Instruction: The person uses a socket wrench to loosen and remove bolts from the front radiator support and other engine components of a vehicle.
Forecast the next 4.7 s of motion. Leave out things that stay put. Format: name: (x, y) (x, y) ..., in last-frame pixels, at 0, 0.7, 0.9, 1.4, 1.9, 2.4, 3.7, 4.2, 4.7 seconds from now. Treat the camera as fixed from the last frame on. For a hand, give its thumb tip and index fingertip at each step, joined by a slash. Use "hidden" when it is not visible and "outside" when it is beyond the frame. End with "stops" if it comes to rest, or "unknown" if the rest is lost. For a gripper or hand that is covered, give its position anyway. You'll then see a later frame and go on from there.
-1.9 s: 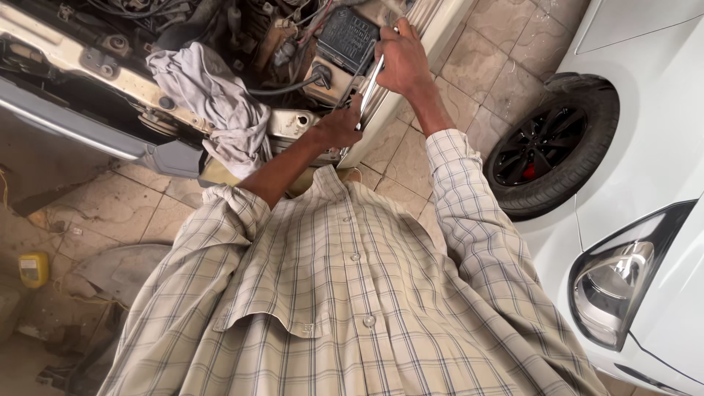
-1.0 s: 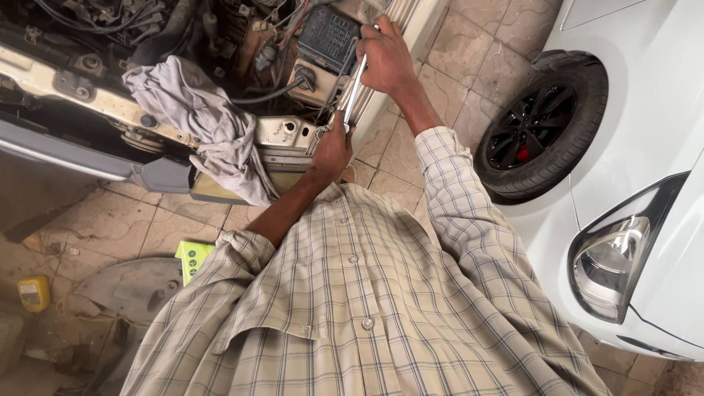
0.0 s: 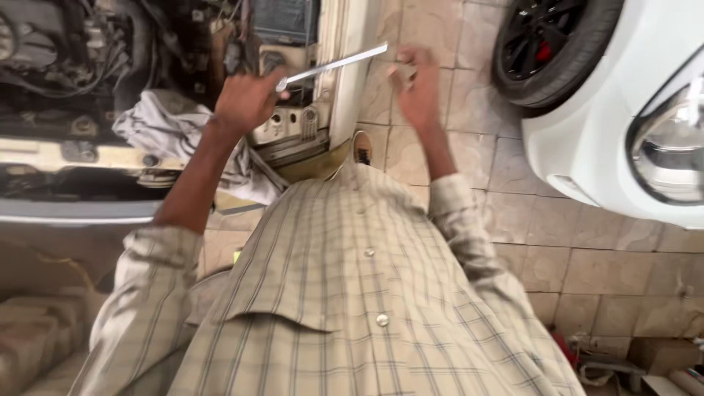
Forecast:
long chrome socket wrench: (330, 66) (335, 123) (322, 102) (312, 73) (315, 8) outside outside outside outside
left hand: (275, 96)/(285, 80) (322, 109)/(319, 89) (321, 74)/(299, 38) (307, 40)/(289, 16) outside outside outside outside outside
right hand: (389, 73)/(399, 55) (361, 149)/(369, 168) (344, 134)/(346, 154) (331, 119)/(335, 133) (331, 60)/(330, 73) (297, 37)/(298, 50) (296, 42)/(286, 51) (283, 72)/(272, 66) outside

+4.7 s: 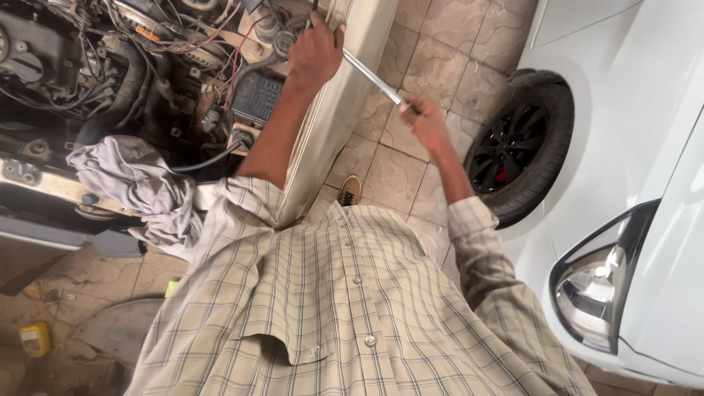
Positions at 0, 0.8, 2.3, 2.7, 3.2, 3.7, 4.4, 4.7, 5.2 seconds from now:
long chrome socket wrench: (372, 77) outside (325, 96) (323, 100) (332, 87) (302, 62) (299, 9) (299, 11) (304, 39)
left hand: (342, 29)/(317, 24) (335, 28)/(315, 44) (337, 91)/(334, 48) (340, 87)/(342, 46) (320, 122)/(310, 119) (250, 76)/(253, 87) outside outside (248, 41)/(253, 57)
right hand: (402, 112)/(402, 105) outside (383, 113)/(379, 111) (356, 51)/(356, 40) (368, 31)/(361, 22) (357, 35)/(357, 26) (352, 44)/(364, 41) (354, 43)/(364, 37) (360, 17)/(361, 6)

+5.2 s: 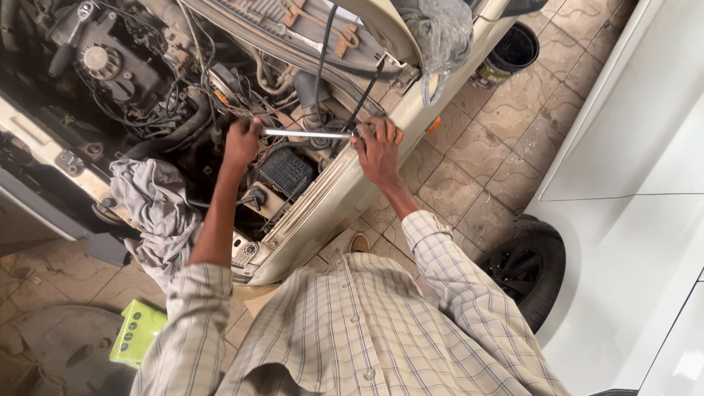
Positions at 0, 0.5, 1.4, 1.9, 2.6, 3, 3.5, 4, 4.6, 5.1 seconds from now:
long chrome socket wrench: (304, 134) (306, 135) (379, 213) (413, 190) (408, 126) (406, 117) (416, 124) (388, 147) (368, 185) (370, 201)
left hand: (257, 118)/(259, 130) (264, 125)/(264, 135) (391, 257)/(384, 251) (395, 222)/(396, 204) (384, 158)/(378, 154) (381, 157)/(373, 155) (387, 163)/(379, 156) (387, 168)/(377, 159) (383, 179)/(378, 160) (382, 174)/(363, 156)
right hand: (352, 137)/(358, 128) (355, 133)/(360, 123) (379, 174)/(386, 148) (436, 204)/(431, 193) (442, 118)/(455, 95) (414, 97)/(436, 87) (442, 97)/(473, 74) (399, 129)/(420, 105) (396, 169)/(399, 153) (358, 248)/(358, 244)

